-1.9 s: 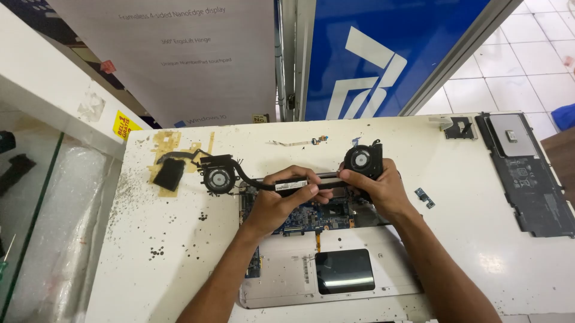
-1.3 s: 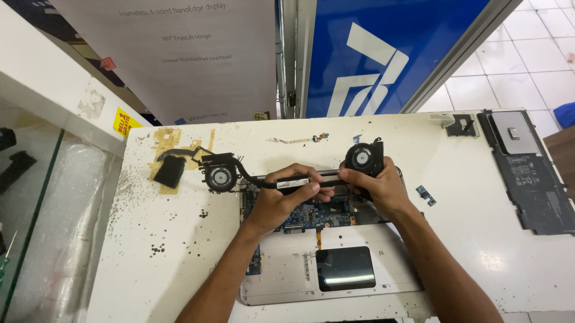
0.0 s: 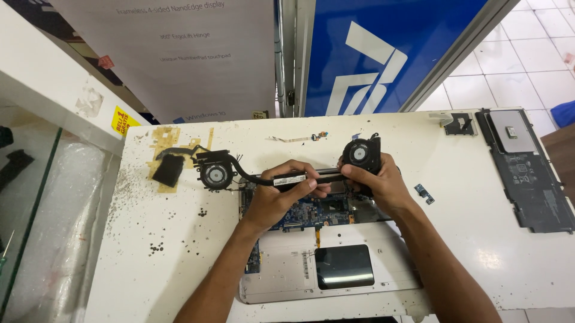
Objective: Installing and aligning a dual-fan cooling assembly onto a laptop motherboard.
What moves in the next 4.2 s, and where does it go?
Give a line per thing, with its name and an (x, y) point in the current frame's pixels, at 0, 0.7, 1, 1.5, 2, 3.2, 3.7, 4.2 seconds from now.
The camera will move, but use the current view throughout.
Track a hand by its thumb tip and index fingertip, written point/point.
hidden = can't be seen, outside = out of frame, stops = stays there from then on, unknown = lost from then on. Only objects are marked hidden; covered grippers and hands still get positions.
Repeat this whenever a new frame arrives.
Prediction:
right hand: (340, 167)/(344, 171) (349, 159)/(353, 166) (346, 161)/(351, 169) (345, 160)/(352, 169) (345, 158)/(352, 168) (354, 155)/(351, 154) (354, 156)/(351, 150) (371, 144)/(372, 139)

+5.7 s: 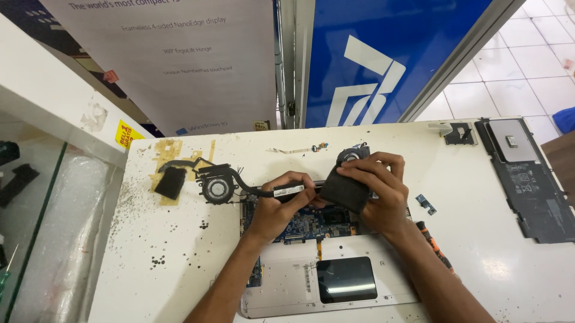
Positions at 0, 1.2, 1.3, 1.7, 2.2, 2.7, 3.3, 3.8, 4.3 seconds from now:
right hand: (336, 179)/(338, 169) (348, 171)/(350, 161) (361, 162)/(363, 155) (365, 157)/(364, 154) (364, 159)/(363, 157) (360, 161)/(361, 158) stops

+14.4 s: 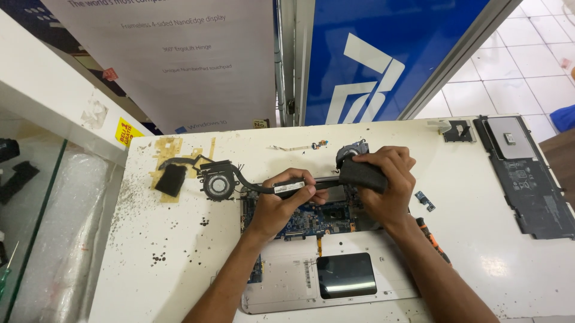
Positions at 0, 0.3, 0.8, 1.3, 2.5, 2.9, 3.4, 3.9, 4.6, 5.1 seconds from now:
right hand: (354, 163)/(355, 159) (357, 160)/(357, 159) (355, 164)/(355, 161) (356, 166)/(356, 163) (361, 173)/(364, 164) (354, 179)/(358, 168) (354, 170)/(352, 163) (359, 166)/(365, 160) (356, 168)/(360, 157) (354, 167)/(354, 163)

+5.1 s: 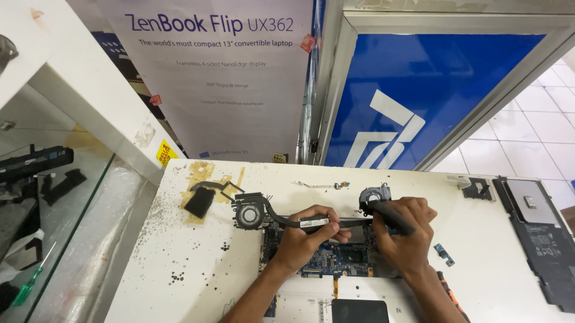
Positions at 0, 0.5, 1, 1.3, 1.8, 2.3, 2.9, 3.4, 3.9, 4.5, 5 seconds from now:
right hand: (379, 211)/(379, 206) (381, 210)/(381, 206) (383, 209)/(389, 206) (381, 210)/(389, 207) (381, 209)/(388, 209) (388, 206)/(397, 206) (382, 208)/(389, 207) (380, 211)/(387, 209) (381, 211)/(389, 208) (386, 207)/(395, 205) (388, 205)/(396, 204)

